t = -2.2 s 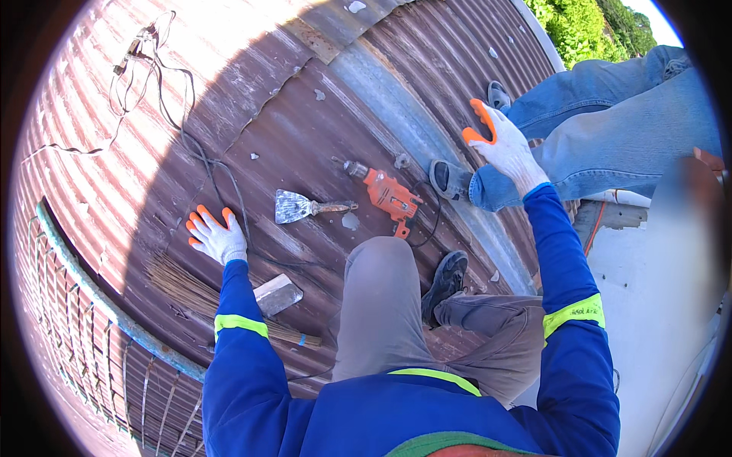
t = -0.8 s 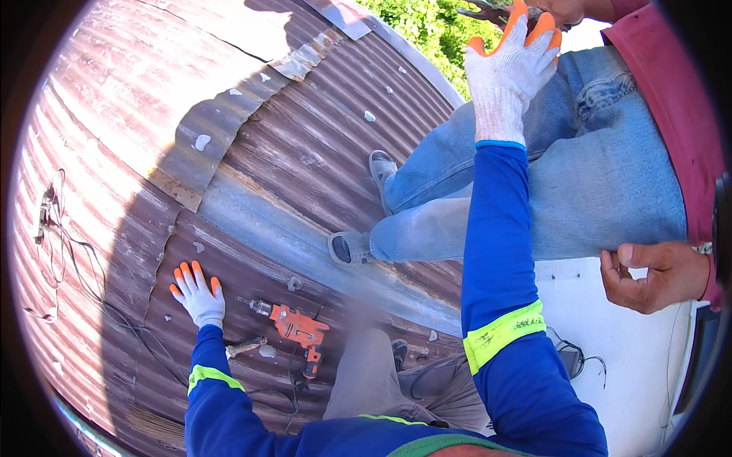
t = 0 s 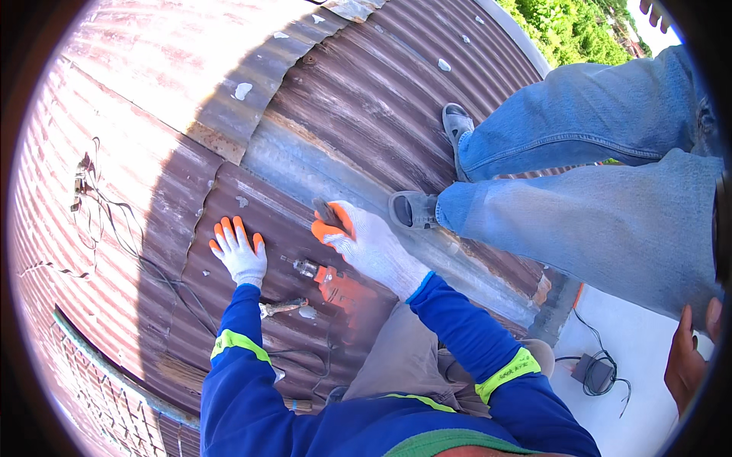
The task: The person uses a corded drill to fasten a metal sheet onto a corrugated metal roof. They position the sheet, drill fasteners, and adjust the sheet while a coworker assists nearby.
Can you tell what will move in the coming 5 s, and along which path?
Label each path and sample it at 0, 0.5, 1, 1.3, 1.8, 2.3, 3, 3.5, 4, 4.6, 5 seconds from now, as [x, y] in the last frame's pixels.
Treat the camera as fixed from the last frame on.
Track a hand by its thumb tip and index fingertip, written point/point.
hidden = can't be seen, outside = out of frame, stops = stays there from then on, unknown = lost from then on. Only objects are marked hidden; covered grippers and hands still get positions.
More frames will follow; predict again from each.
tin snips with worn red handles: [327, 215] [401, 368] [406, 340] [386, 239] [307, 70] [334, 104] [313, 97] [321, 99] [328, 81] [322, 81] [315, 80]
left hand: [257, 237]/[235, 217] [256, 232]/[235, 213] [262, 232]/[239, 213] [259, 234]/[236, 215] [257, 243]/[235, 222] [258, 246]/[236, 226] [250, 239]/[231, 219] [245, 236]/[226, 218] [240, 246]/[220, 226] [242, 251]/[219, 233] [285, 199]/[256, 188]
right hand: [332, 234]/[332, 216] [387, 367]/[390, 333] [408, 355]/[410, 341] [399, 246]/[394, 240] [313, 73]/[326, 66] [338, 117]/[339, 112] [315, 102]/[317, 97] [331, 102]/[326, 96] [335, 88]/[333, 85] [326, 84]/[324, 80] [316, 91]/[317, 94]

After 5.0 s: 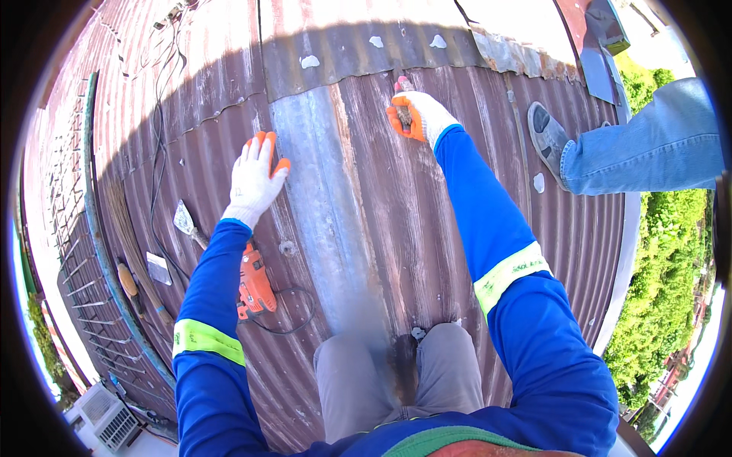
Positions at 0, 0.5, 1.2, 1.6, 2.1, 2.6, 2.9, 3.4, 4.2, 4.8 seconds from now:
tin snips with worn red handles: [403, 89] [401, 88] [399, 85] [400, 96] [405, 85] [405, 97] [404, 99] [413, 92] [422, 87] [429, 85]
left hand: [282, 166]/[269, 135] [421, 95]/[387, 91] [416, 98]/[390, 100] [416, 101]/[389, 106] [365, 233]/[344, 196] [366, 235]/[347, 200] [365, 232]/[347, 199] [366, 230]/[348, 198] [369, 227]/[350, 198] [371, 227]/[353, 197]
right hand: [394, 99]/[394, 103] [395, 94]/[390, 106] [391, 88]/[392, 100] [398, 102]/[392, 109] [398, 106]/[402, 101] [397, 112]/[400, 111] [394, 112]/[391, 113] [405, 113]/[403, 107] [419, 98]/[418, 100] [429, 91]/[426, 96]

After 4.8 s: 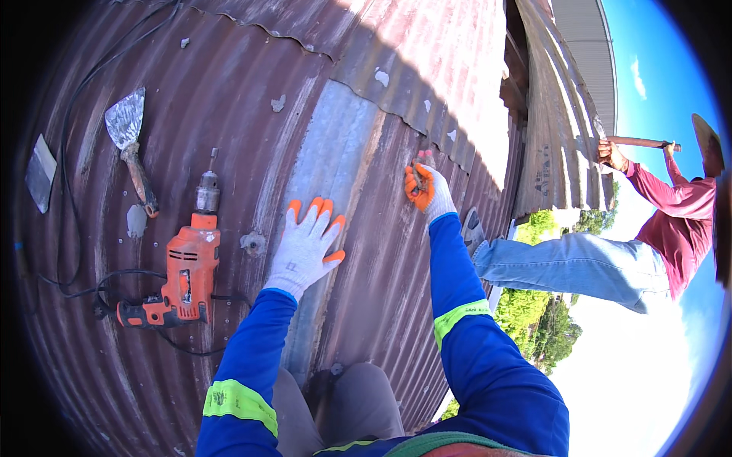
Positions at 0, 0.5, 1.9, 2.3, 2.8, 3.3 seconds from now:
tin snips with worn red handles: [424, 159] [428, 159] [415, 156] [414, 155] [413, 158] [373, 270]
left hand: [341, 255]/[338, 219] [343, 253]/[338, 219] [330, 246]/[327, 216] [322, 249]/[323, 212] [322, 249]/[324, 211] [331, 255]/[331, 214]
right hand: [422, 163]/[415, 164] [423, 166]/[418, 167] [408, 165]/[406, 164] [404, 161]/[406, 160] [400, 167]/[402, 166] [344, 295]/[374, 277]

